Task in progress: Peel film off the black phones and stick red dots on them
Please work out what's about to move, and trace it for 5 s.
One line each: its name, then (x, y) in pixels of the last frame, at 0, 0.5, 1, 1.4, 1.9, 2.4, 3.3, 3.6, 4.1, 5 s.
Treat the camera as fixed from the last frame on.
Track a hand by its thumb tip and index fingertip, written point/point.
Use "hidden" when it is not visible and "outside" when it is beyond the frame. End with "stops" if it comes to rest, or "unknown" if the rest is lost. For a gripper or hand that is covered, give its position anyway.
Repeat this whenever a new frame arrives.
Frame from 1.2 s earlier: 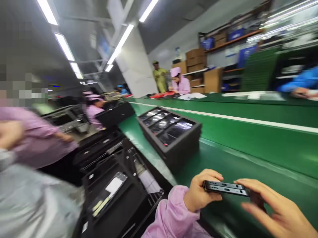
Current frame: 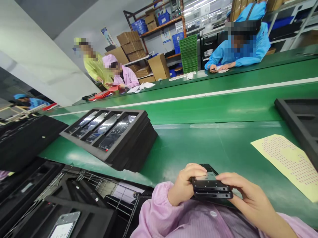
black phone: (211, 182) (210, 171) (214, 166) (208, 159) (205, 157) (207, 158) (213, 170) (214, 158) (218, 154) (210, 150)
black phone: (213, 194) (214, 172) (219, 167) (212, 163) (211, 161) (212, 162) (225, 176) (224, 174) (214, 168) (198, 158)
left hand: (207, 185)/(209, 178) (212, 174)/(213, 178) (213, 162)/(205, 137) (206, 155)/(207, 144) (206, 155)/(205, 145) (208, 160)/(207, 146) (222, 170)/(206, 145) (213, 150)/(210, 139) (217, 165)/(220, 161) (204, 143)/(207, 143)
right hand: (226, 186)/(221, 186) (212, 191)/(218, 186) (209, 144)/(205, 141) (209, 148)/(206, 147) (208, 148)/(207, 147) (209, 155)/(207, 149) (214, 153)/(215, 147) (219, 139)/(221, 136) (217, 139)/(215, 144) (213, 140)/(215, 146)

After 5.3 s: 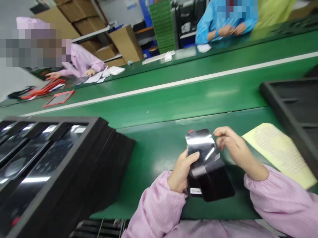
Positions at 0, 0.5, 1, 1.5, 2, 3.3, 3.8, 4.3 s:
black phone: (214, 167) outside outside (311, 135) stops
black phone: (196, 173) (200, 161) (204, 170) (205, 173) (196, 161) (202, 161) stops
left hand: (200, 154)/(201, 149) (198, 159)/(197, 152) (205, 167)/(205, 159) (203, 178)/(209, 166) (192, 165)/(193, 161) (199, 168)/(194, 176) unknown
right hand: (212, 140)/(211, 144) outside unknown

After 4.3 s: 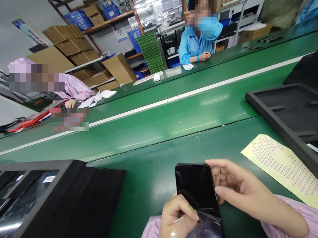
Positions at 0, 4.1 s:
black phone: (198, 200) (206, 214)
yellow sheet of red dot stickers: (281, 165) (264, 171)
left hand: (197, 213)/(195, 222) (198, 210)/(192, 187)
right hand: (214, 186)/(203, 165) (253, 154)/(256, 148)

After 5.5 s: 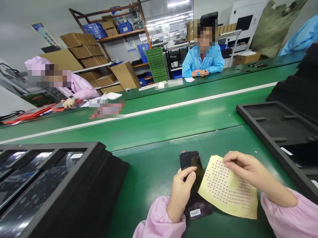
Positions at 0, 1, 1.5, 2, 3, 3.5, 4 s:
black phone: (195, 184) (199, 187) (199, 187) (199, 188) (205, 198) (200, 195) (197, 191)
yellow sheet of red dot stickers: (230, 188) (215, 197) (215, 197) (220, 196) (257, 159) stops
left hand: (194, 172)/(198, 168) (199, 179)/(210, 186) (198, 178)/(208, 186) (199, 178)/(208, 181) (203, 186)/(200, 196) (195, 184)/(195, 194) (194, 186)/(196, 196)
right hand: (224, 161)/(224, 166) (205, 172)/(208, 183) (204, 174)/(206, 186) (214, 173)/(217, 177) (220, 128)/(219, 134) (213, 175)/(217, 185) (211, 170)/(210, 179)

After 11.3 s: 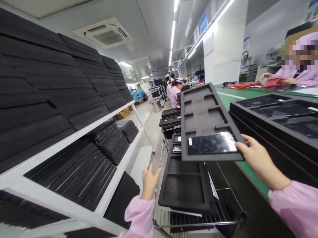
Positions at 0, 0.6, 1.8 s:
black phone: (212, 143) (217, 169) (187, 163)
black foam tray: (208, 122) (202, 142) (223, 108)
right hand: (234, 141)/(233, 135) (239, 162)/(236, 152) (250, 145)/(252, 140)

